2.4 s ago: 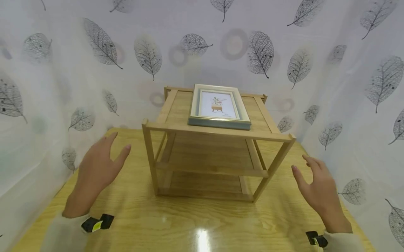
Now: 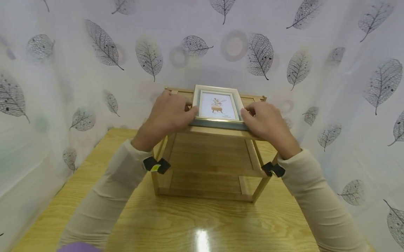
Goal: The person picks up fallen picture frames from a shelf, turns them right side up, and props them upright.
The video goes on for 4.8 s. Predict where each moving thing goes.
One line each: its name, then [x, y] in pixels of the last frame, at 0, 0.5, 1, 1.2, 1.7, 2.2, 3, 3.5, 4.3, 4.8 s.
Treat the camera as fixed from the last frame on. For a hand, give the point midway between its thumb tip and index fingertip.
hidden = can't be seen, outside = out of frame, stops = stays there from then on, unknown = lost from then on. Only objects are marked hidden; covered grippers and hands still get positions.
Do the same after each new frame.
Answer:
picture frame with plant print: [218, 107] [218, 107] [218, 105] [218, 103] [220, 96] [222, 89] [224, 80] [226, 78] [227, 74] [227, 74]
left hand: [189, 112] [190, 113] [192, 112] [193, 110] [196, 103] [198, 98] [199, 94] [197, 95] [196, 89] [197, 87]
right hand: [246, 115] [247, 116] [246, 115] [245, 112] [244, 106] [247, 101] [250, 97] stops

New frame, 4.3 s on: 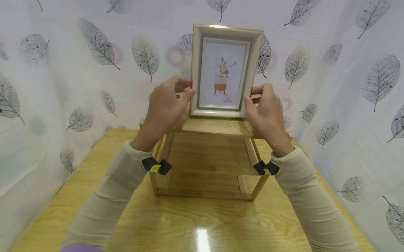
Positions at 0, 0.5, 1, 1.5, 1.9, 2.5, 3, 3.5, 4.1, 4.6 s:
left hand: [193, 87] [194, 86] [194, 89] [196, 91] [197, 93] [204, 96] [210, 90] [214, 93] [217, 94] [218, 94]
right hand: [249, 95] [249, 95] [249, 95] [235, 100] [219, 106] [213, 105] [214, 103] [213, 104] [216, 104] [216, 102]

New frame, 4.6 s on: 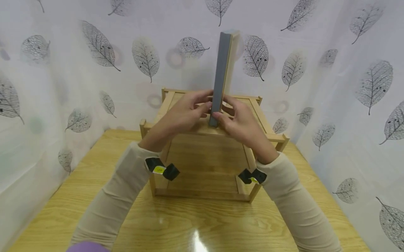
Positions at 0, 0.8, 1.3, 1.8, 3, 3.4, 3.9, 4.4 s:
picture frame with plant print: [223, 76] [221, 76] [217, 76] [214, 77] [213, 78] [211, 77] stops
left hand: [215, 96] [216, 99] [216, 104] [209, 105] [195, 106] [192, 106] [193, 103] [193, 99]

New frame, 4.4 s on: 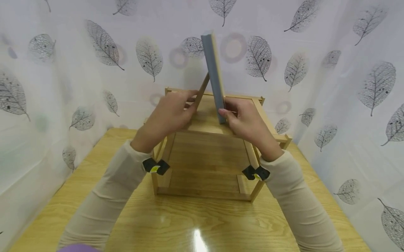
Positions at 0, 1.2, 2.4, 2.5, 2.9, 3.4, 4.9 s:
left hand: [198, 99] [219, 106] [220, 107] [220, 107] [216, 106] [210, 106] [196, 103]
right hand: [218, 108] [246, 100] [246, 103] [247, 103] [246, 102] [244, 102] [248, 101]

